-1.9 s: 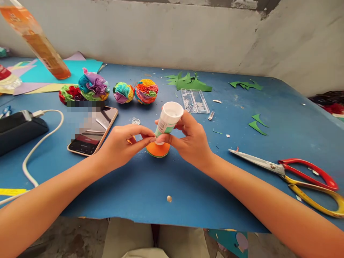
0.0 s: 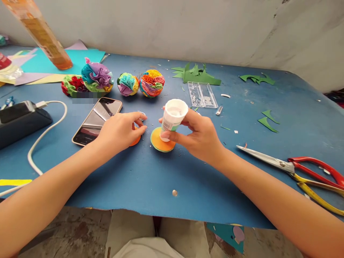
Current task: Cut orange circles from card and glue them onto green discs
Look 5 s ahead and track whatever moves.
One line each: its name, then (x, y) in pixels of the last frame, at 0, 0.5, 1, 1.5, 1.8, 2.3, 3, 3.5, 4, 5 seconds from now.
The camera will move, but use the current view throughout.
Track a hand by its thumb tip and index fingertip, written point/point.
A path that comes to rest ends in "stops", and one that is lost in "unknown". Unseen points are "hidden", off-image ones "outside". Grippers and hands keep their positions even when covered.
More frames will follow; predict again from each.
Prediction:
white and green glue stick: (173, 120) (179, 127) (222, 120) (222, 129) (211, 120) (196, 111) (179, 117) (179, 126) (176, 127) (196, 107)
orange card circle: (135, 140) (135, 140) (135, 140) (135, 140) (135, 140) (135, 140) (135, 140) (135, 140) (129, 136) hidden
left hand: (145, 127)/(146, 119) (147, 124)/(146, 120) (165, 141)/(171, 136) (165, 149)/(170, 148) (162, 142)/(166, 144) (151, 121)/(152, 124) (147, 130)/(149, 128) (140, 115)/(137, 111) (130, 138)/(132, 125) unknown
right hand: (163, 136)/(163, 114) (168, 140)/(166, 125) (210, 135)/(221, 120) (225, 142)/(233, 125) (212, 120)/(218, 111) (194, 108)/(192, 92) (163, 134)/(169, 116) (164, 140)/(166, 120) (164, 143)/(165, 122) (198, 97)/(194, 97)

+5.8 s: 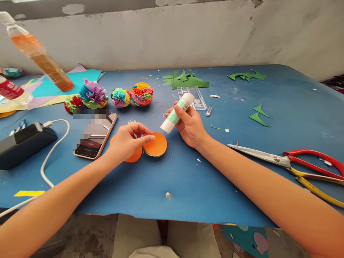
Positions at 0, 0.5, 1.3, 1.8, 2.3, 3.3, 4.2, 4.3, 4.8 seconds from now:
white and green glue stick: (177, 113) (177, 112) (177, 112) (175, 111) (167, 119) (159, 116) stops
small round grey plastic cap: (132, 123) (132, 123) (132, 123) (132, 123) (123, 117) (116, 108) (145, 137) (147, 139) (148, 140)
thin grey plastic stick: (139, 134) (139, 134) (139, 134) (139, 134) (139, 134) (138, 134) (156, 133) hidden hidden
left hand: (154, 136)/(150, 135) (154, 136)/(150, 136) (150, 160)/(150, 132) (131, 126)/(126, 117) (126, 120)/(127, 114) (117, 112)/(117, 103) (145, 143)/(149, 130) (145, 143)/(151, 132) (146, 142)/(155, 133)
right hand: (175, 105)/(175, 104) (175, 104)/(175, 103) (178, 101)/(179, 102) (174, 103)/(177, 102) (164, 118)/(158, 110) (140, 127)/(138, 133) (161, 130)/(160, 135) (161, 132)/(161, 136) (160, 136)/(162, 139)

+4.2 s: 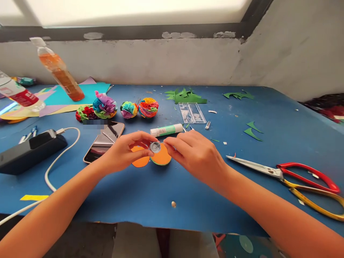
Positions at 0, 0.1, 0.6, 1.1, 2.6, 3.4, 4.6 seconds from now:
white and green glue stick: (167, 130) (167, 130) (167, 130) (167, 130) (167, 130) (167, 130) (168, 138)
small round grey plastic cap: (155, 148) (157, 149) (158, 151) (158, 153) (148, 141) hidden hidden
left hand: (154, 153)/(158, 142) (155, 153)/(159, 143) (156, 152)/(164, 144) (153, 153)/(162, 146) (149, 144)/(151, 137) (158, 149)/(158, 141) (163, 152)/(161, 151)
right hand: (170, 143)/(168, 147) (170, 144)/(169, 147) (170, 148)/(170, 150) (172, 150)/(170, 154) (167, 147)/(165, 149) (167, 147)/(169, 152) (170, 139)/(167, 131)

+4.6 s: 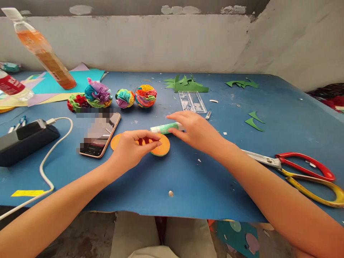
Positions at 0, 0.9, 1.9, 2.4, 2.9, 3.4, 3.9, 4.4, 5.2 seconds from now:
white and green glue stick: (167, 128) (165, 126) (163, 129) (168, 126) (169, 125) (173, 120) (172, 125) (172, 125) hidden
small round grey plastic cap: hidden hidden hidden (145, 134) (145, 134) (145, 133) (127, 112) (126, 109) (135, 115)
left hand: (162, 142)/(160, 141) (159, 137)/(153, 139) (157, 135)/(153, 139) (148, 126)/(146, 129) (135, 123)/(136, 122) (142, 133)/(140, 129) (132, 120)/(132, 112) (133, 116)/(133, 106) (140, 122)/(144, 112)
right hand: (169, 129)/(166, 121) (157, 140)/(162, 126) (155, 141)/(160, 128) (161, 138)/(163, 126) (166, 135)/(163, 127) (175, 122)/(167, 116) (161, 118)/(151, 118) (151, 121)/(146, 125) (149, 107)/(147, 121)

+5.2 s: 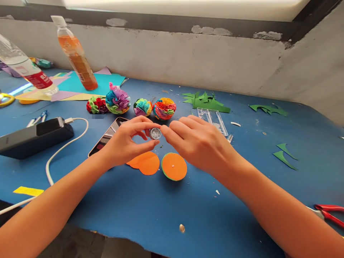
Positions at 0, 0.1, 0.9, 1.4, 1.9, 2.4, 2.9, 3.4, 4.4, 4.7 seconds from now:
white and green glue stick: hidden hidden hidden hidden hidden hidden hidden (197, 142) (191, 142) (186, 144)
small round grey plastic cap: (155, 133) (155, 133) (156, 132) (155, 133) (156, 130) (151, 143) stops
left hand: (158, 140)/(163, 130) (159, 141)/(163, 130) (159, 137)/(161, 128) (161, 134)/(162, 131) (159, 134)/(158, 127) (152, 136)/(157, 132) (160, 140)/(158, 133) (156, 139)/(159, 134) (164, 152)/(160, 153) (164, 152)/(160, 154)
right hand: (174, 128)/(166, 140) (173, 130)/(166, 142) (175, 131)/(172, 143) (175, 131)/(170, 142) (171, 128)/(171, 134) (167, 133)/(163, 137) (162, 137)/(156, 140) (188, 133)/(197, 129) (182, 154)/(197, 120) (176, 157)/(192, 126)

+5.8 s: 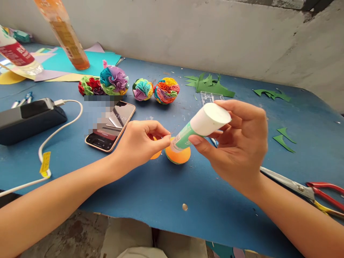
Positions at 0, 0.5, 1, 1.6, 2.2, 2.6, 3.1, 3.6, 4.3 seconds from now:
white and green glue stick: (200, 128) (197, 132) (193, 133) (189, 135) (201, 127) (204, 131) (198, 135) (205, 139) (202, 135)
right hand: (186, 138)/(213, 108) (187, 143)/(209, 113) (186, 142)/(196, 116) (183, 143)/(188, 119) (200, 134)/(199, 104) (204, 137)/(209, 118) (199, 142)/(201, 123) (209, 145)/(203, 129) (200, 145)/(205, 125)

